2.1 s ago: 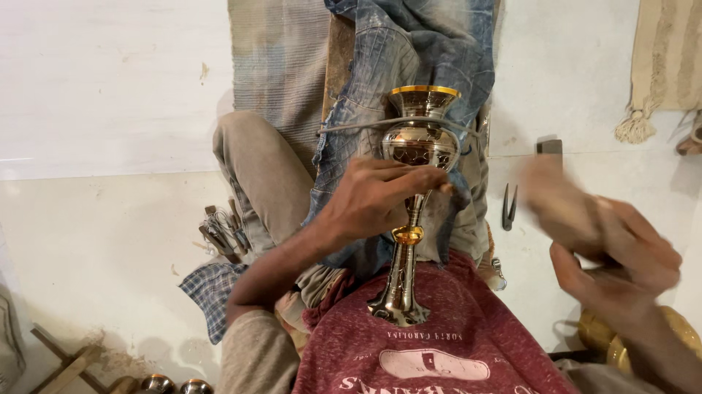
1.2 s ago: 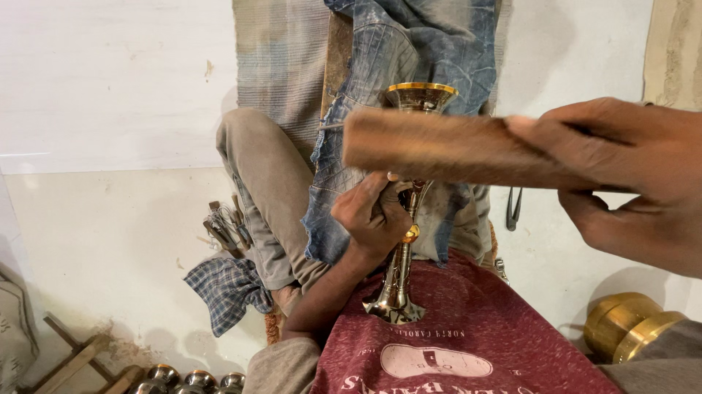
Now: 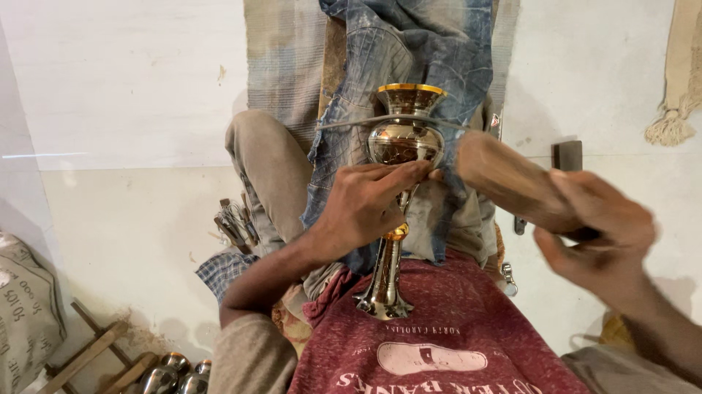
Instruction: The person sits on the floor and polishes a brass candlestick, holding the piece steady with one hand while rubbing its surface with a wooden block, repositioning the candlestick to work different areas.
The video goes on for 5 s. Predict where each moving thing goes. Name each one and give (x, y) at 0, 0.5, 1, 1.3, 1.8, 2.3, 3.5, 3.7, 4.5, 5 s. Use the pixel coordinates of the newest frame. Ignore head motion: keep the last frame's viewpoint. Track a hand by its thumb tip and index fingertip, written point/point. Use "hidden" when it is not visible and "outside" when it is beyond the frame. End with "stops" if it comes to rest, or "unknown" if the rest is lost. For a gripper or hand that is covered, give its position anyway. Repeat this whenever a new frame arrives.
shiny brass candlestick with gold rim: (404, 198) (401, 194) (402, 196) (401, 198) (406, 196) (400, 195) (388, 196) (392, 197) (404, 193) (409, 194)
long wooden block: (526, 188) (561, 283) (509, 225) (486, 162) (494, 133) (477, 147) (493, 190) (503, 166) (487, 154) (498, 145)
small metal chisel: (426, 173) (445, 208) (378, 156) (393, 174) (395, 174) (394, 175) (396, 164) (390, 171) (370, 161) (389, 126)
left hand: (392, 198)/(422, 165) (424, 194)/(446, 200) (395, 170)/(402, 160) (393, 180)/(397, 163) (385, 179)/(393, 165) (378, 182)/(381, 169) (378, 195)/(406, 156) (376, 183)/(396, 153) (375, 166)/(377, 146) (388, 130)/(383, 100)
right hand: (546, 220)/(533, 185) (517, 259)/(529, 247) (481, 251)/(507, 226) (477, 206)/(502, 157) (559, 180)/(522, 106) (557, 184)/(504, 125) (514, 226)/(521, 180) (512, 211)/(528, 160) (546, 172)/(524, 136) (487, 198)/(501, 144)

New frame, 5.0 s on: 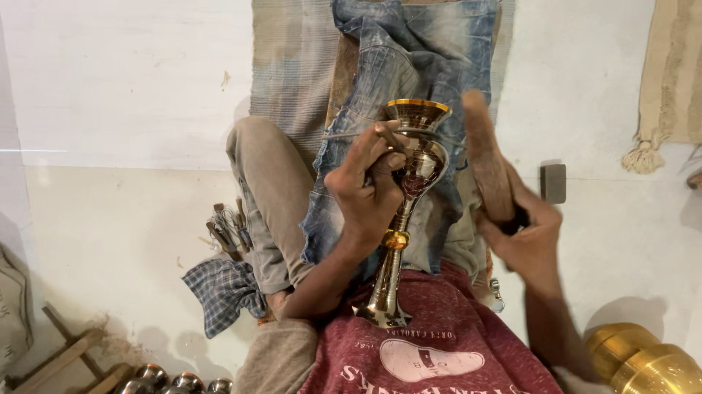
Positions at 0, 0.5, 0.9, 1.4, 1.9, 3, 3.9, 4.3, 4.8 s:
long wooden block: (490, 164) (473, 72) (461, 84) (511, 118) (397, 355) (466, 172) (454, 189) (461, 187) (483, 186)
small metal chisel: (391, 139) (400, 136) (398, 137) (403, 142) (348, 240) (393, 182) hidden hidden hidden
left hand: (389, 143)/(386, 114) (390, 144)/(391, 115) (396, 146)/(385, 122) (399, 135)/(411, 114) (357, 252)/(348, 232) (389, 179)/(393, 167) (381, 197)/(386, 195) (377, 189)/(380, 187) (378, 199)/(393, 176)
right hand: (478, 214)/(493, 163) (588, 108)/(494, 52) (564, 96)/(467, 51) (589, 166)/(543, 113) (414, 330)/(412, 304) (499, 223)/(493, 154) (542, 209)/(459, 178) (557, 215)/(481, 170) (562, 216)/(505, 173)

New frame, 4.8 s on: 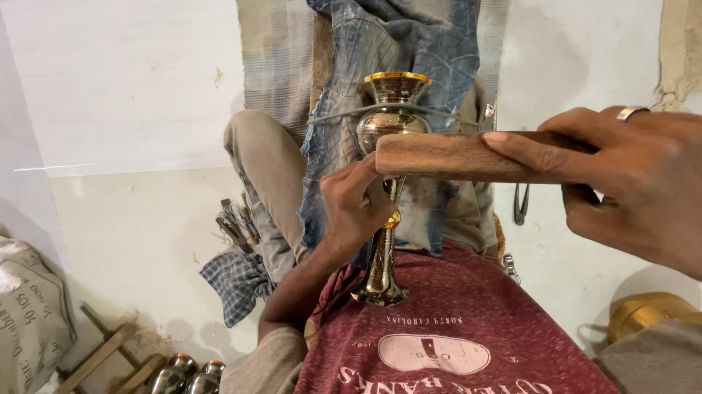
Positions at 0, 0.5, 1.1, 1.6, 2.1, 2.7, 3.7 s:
shiny brass candlestick with gold rim: (393, 188) (385, 186) (394, 174) (395, 177) (402, 183) (404, 184) (396, 186)
long wooden block: (483, 158) (492, 184) (390, 339) (537, 201) (453, 129) (435, 106) (510, 216)
small metal chisel: hidden (418, 170) (344, 212) (359, 134) (387, 149) (398, 152) (443, 175)
left hand: (377, 181)/(389, 157) (386, 180)/(418, 164) (354, 233)/(346, 208) (365, 151)/(363, 127) (386, 148)/(387, 133) (387, 158)/(392, 154) (403, 170)/(437, 164)
right hand: (570, 181)/(504, 141) (517, 219)/(525, 183) (409, 294)/(405, 280) (452, 202)/(468, 185) (481, 189)/(483, 127) (542, 155)/(466, 103) (514, 248)/(526, 220)

